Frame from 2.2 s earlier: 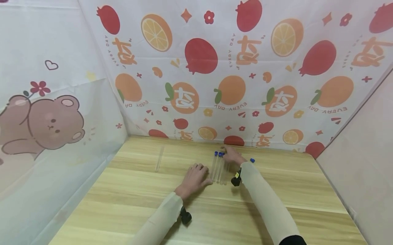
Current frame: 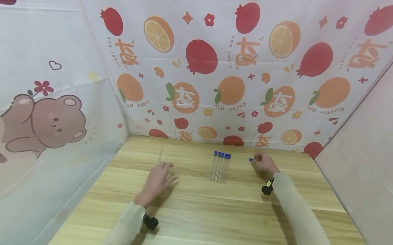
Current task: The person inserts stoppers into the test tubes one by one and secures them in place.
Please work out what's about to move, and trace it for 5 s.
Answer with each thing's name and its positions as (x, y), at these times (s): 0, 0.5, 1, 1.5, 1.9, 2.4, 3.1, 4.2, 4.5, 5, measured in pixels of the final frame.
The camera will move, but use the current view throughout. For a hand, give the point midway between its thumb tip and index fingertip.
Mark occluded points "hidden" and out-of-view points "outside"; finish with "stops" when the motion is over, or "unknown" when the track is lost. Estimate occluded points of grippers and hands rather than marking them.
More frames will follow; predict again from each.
clear test tube: (160, 157) (160, 157) (160, 157) (160, 159) (160, 158) (160, 158) (159, 157) (169, 152) (173, 151) (178, 149)
blue stopper: (251, 160) (251, 159) (252, 158) (253, 154) (251, 151) (247, 152) (245, 152) (245, 151) stops
left hand: (165, 171) (158, 170) (152, 167) (147, 165) (146, 162) (147, 160) (147, 160) (154, 157) (157, 156) (161, 154)
right hand: (244, 160) (242, 161) (243, 161) (243, 156) (241, 153) (238, 154) (235, 154) (235, 153) (234, 152) (234, 149)

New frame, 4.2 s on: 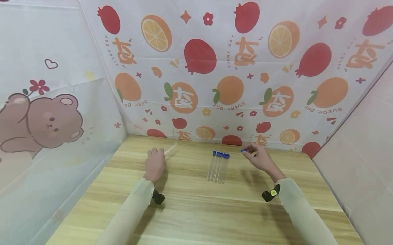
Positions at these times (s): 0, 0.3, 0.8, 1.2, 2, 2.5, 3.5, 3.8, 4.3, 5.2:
clear test tube: (168, 152) (171, 150) (176, 148) (180, 149) (185, 150) (188, 150) (193, 150) (195, 151) (196, 149) (198, 150)
blue stopper: (243, 150) (242, 149) (242, 147) (241, 145) (241, 144) (236, 143) (229, 142) (228, 142) (223, 142) (218, 143)
left hand: (152, 156) (155, 155) (160, 153) (163, 152) (167, 153) (170, 154) (175, 154) (176, 155) stops
right hand: (233, 152) (232, 151) (232, 148) (231, 146) (230, 145) (226, 144) (219, 142) (217, 142) (214, 141) (208, 143)

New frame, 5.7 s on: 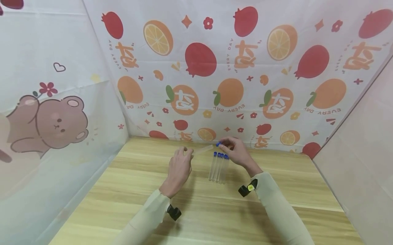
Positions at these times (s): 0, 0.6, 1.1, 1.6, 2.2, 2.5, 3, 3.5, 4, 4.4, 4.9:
blue stopper: (218, 145) (215, 146) (214, 148) (213, 149) (212, 150) (212, 150) (213, 147) (213, 142) stops
left hand: (182, 155) (182, 155) (181, 156) (181, 156) (180, 156) (181, 156) (183, 158) (188, 158) (190, 163) (192, 170) (194, 169)
right hand: (209, 144) (206, 146) (204, 148) (204, 151) (203, 151) (203, 152) (203, 147) (203, 140) (203, 137) (202, 139) (203, 140)

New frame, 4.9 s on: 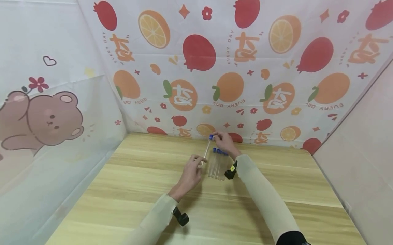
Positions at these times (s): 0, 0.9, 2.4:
clear test tube: (206, 152) (207, 157) (208, 163)
blue stopper: (211, 137) (209, 144) (210, 149)
right hand: (203, 136) (202, 144) (203, 149)

